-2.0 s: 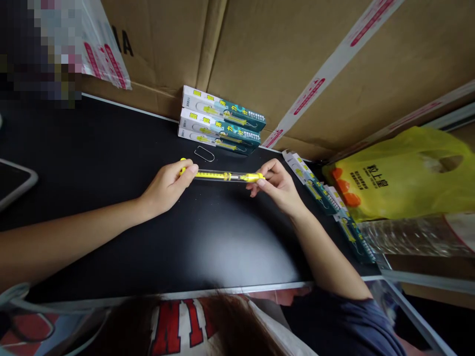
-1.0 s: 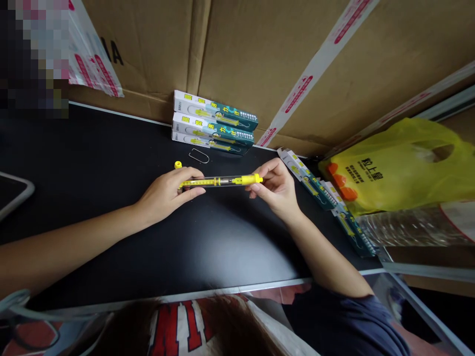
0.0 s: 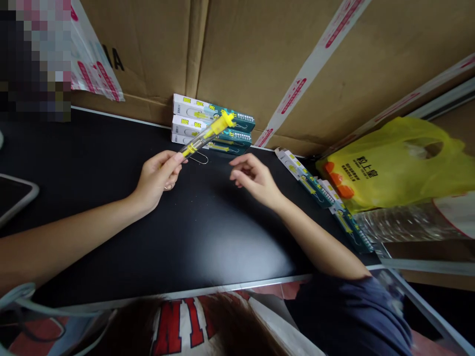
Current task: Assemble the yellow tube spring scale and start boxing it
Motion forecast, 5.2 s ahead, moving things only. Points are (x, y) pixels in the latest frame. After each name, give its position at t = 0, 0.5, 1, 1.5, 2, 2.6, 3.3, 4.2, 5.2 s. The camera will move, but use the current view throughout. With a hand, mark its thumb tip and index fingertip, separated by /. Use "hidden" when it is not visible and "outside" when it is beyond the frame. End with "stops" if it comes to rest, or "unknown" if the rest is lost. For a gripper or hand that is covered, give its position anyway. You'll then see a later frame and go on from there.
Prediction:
yellow tube spring scale: (200, 140) (203, 147) (207, 171) (211, 175) (211, 176) stops
small yellow end cap: hidden hidden (259, 166) (259, 174) (257, 175) (254, 178) (255, 180) (260, 180) (256, 187)
left hand: (187, 156)/(182, 165) (190, 159)/(182, 167) (197, 175)/(191, 176) (198, 178)/(192, 175) (198, 180)/(194, 177) (199, 181)/(194, 178) (201, 183)/(195, 179) (199, 181)/(194, 159) (194, 170)/(184, 180)
right hand: (231, 172)/(232, 166) (178, 167)/(175, 166) (256, 167)/(260, 164) (252, 179)/(256, 173) (252, 182)/(255, 173) (253, 171)/(251, 185) (255, 171)/(249, 184) (242, 183)/(248, 178) (236, 190)/(243, 183)

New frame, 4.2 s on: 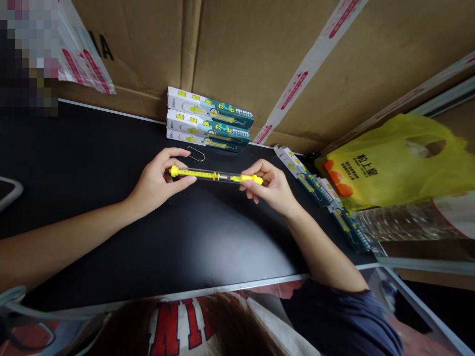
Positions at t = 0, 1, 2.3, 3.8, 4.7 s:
yellow tube spring scale: (215, 176) (211, 176) (204, 169) stops
small yellow end cap: (258, 180) (253, 187) (246, 179) stops
left hand: (195, 179)/(190, 156) (189, 168)/(179, 178) (179, 157)/(174, 167) (185, 162)/(178, 173) (184, 160)/(178, 174)
right hand: (240, 182)/(246, 177) (233, 190)/(241, 182) (239, 182)/(243, 177) (243, 177)/(241, 172) (238, 184)/(244, 175)

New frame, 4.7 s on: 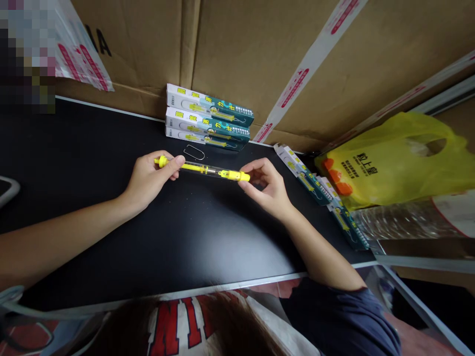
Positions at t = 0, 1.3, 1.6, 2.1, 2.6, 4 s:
left hand: (183, 159)/(177, 172) (190, 168)/(182, 165) (187, 165)/(180, 167) (185, 162)/(177, 164) (189, 163)/(180, 166) (189, 159)/(178, 163)
right hand: (238, 183)/(244, 174) (235, 184)/(242, 177) (233, 185)/(239, 177) (247, 173)/(250, 171) (239, 182)/(246, 173) (256, 164)/(248, 184)

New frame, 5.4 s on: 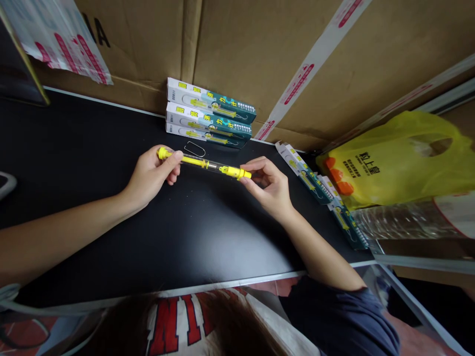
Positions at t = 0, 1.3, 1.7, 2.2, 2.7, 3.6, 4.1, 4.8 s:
right hand: (239, 179)/(241, 172) (242, 177)/(246, 159) (243, 177)/(247, 159) (243, 178)/(247, 158) (242, 179)/(247, 157) (244, 179)/(247, 157) (243, 179)/(248, 155) (242, 180)/(244, 165)

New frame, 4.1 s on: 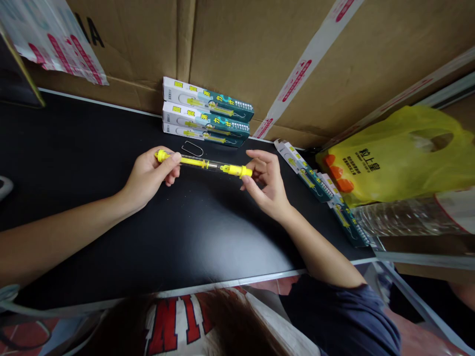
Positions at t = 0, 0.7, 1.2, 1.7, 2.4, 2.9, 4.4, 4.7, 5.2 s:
right hand: (241, 179)/(246, 154) (240, 180)/(242, 164) (242, 181)/(249, 156) (240, 181)/(243, 161) (242, 182)/(247, 156) (239, 184)/(242, 162) stops

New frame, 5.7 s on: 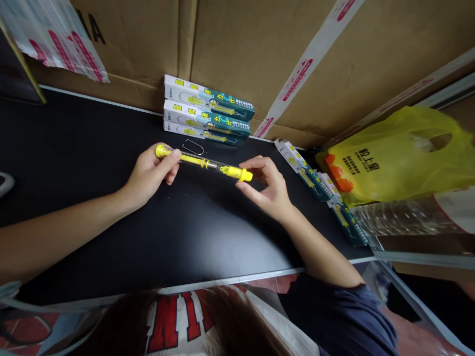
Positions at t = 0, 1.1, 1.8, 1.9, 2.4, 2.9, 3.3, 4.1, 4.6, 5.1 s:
left hand: (188, 154)/(172, 159) (191, 159)/(178, 157) (189, 162)/(184, 154) (189, 163)/(180, 156) (188, 162)/(175, 156) stops

